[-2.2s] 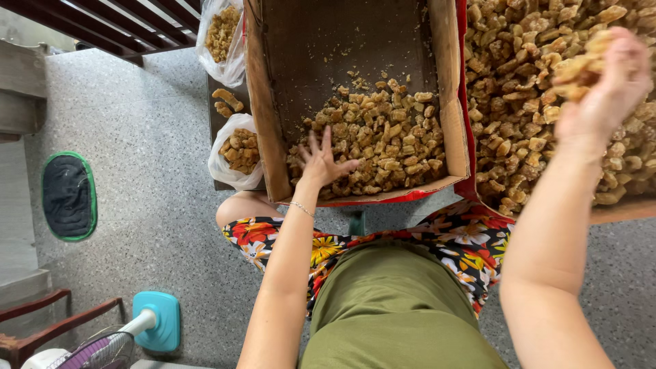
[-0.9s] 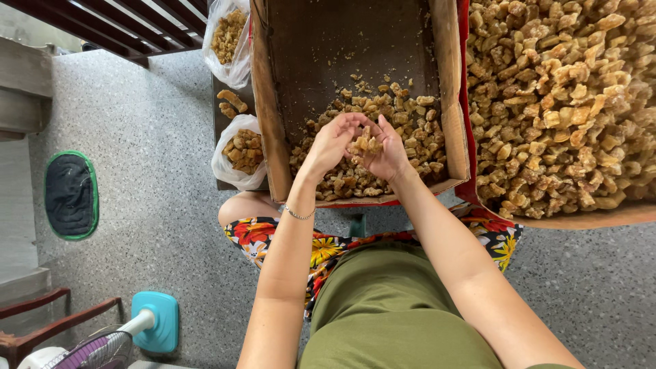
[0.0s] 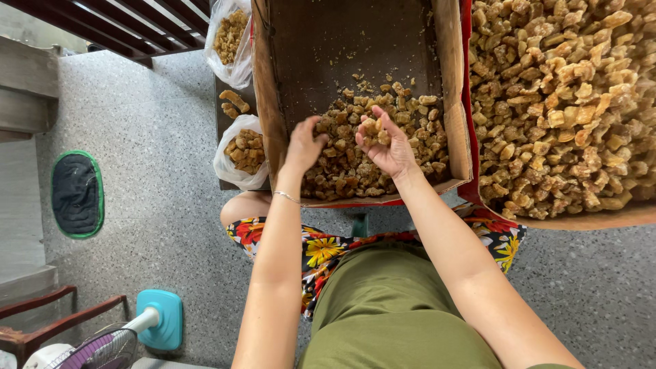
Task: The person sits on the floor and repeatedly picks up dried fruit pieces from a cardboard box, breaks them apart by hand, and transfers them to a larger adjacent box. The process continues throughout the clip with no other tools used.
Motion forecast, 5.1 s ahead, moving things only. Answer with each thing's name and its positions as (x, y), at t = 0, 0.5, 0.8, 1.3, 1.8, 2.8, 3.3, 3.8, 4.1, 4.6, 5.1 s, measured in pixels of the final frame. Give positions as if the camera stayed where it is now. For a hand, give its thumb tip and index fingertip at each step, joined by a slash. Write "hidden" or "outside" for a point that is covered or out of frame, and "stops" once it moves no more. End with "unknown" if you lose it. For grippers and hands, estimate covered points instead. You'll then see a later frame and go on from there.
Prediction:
handful of dried fruit pieces: (374, 132) (380, 132) (378, 134) (377, 136) (389, 131) (379, 137) (376, 132) (461, 100) hidden hidden hidden
left hand: (325, 134)/(318, 115) (315, 145)/(323, 136) (332, 129)/(345, 130) (360, 131)/(375, 108) (335, 132)/(335, 115) (342, 126)/(354, 114) (329, 130)/(334, 114) (320, 160)/(300, 141) (331, 166)/(313, 154) (352, 186)/(337, 158) (343, 183)/(338, 159)
right hand: (384, 116)/(375, 110) (395, 117)/(380, 112) (398, 119)/(375, 112) (389, 114)/(372, 114) (403, 115)/(388, 105) (394, 116)/(370, 108) (389, 114)/(364, 112) (490, 80)/(469, 75) (632, 86)/(650, 70) (380, 170)/(381, 126) (383, 184)/(378, 153)

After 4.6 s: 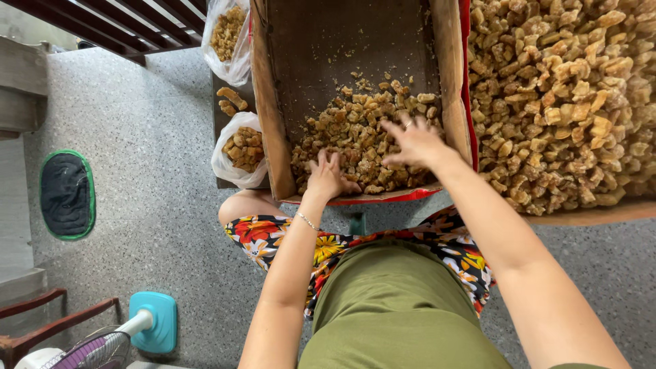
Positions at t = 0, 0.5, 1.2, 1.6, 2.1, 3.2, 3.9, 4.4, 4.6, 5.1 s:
handful of dried fruit pieces: hidden hidden (373, 119) (364, 129) (369, 132) (367, 126) (358, 143) (366, 136) (372, 139) (369, 135)
left hand: (352, 181)/(337, 154) (343, 178)/(339, 155) (338, 137)/(343, 129) (339, 129)/(340, 124) (359, 139)/(365, 137) (358, 138)/(358, 133) (350, 131)/(349, 134) (351, 124)/(352, 130) (358, 123)/(361, 122) (347, 103)/(360, 103)
right hand: (381, 164)/(381, 121) (383, 179)/(378, 148) (392, 97)/(372, 104) (398, 102)/(359, 108) (388, 105)/(363, 110) (387, 114)/(360, 119) (374, 119)/(353, 147) (383, 111)/(360, 115) (397, 107)/(358, 115) (393, 109)/(358, 116)

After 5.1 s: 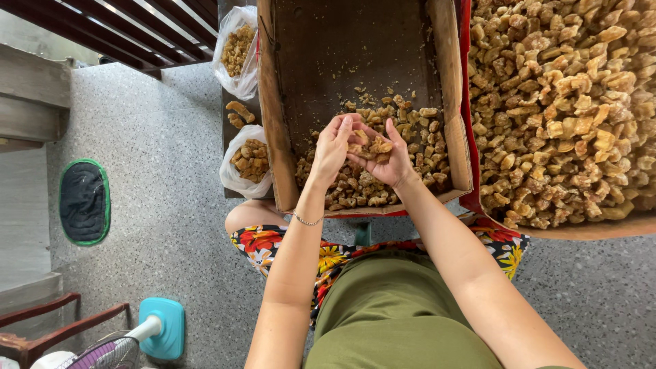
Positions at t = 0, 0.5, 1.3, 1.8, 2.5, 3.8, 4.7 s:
handful of dried fruit pieces: (370, 146) (375, 146) (409, 123) outside hidden hidden hidden
left hand: (348, 116)/(361, 115) (361, 118)/(371, 115) (339, 164)/(341, 153) (378, 182)/(371, 150) (346, 166)/(346, 152) (376, 143)/(373, 126) (338, 140)/(334, 110)
right hand: (394, 120)/(360, 127) (398, 120)/(362, 126) (435, 95)/(411, 109) (642, 81)/(655, 63) (395, 170)/(389, 153) (397, 118)/(364, 124) (383, 125)/(356, 124)

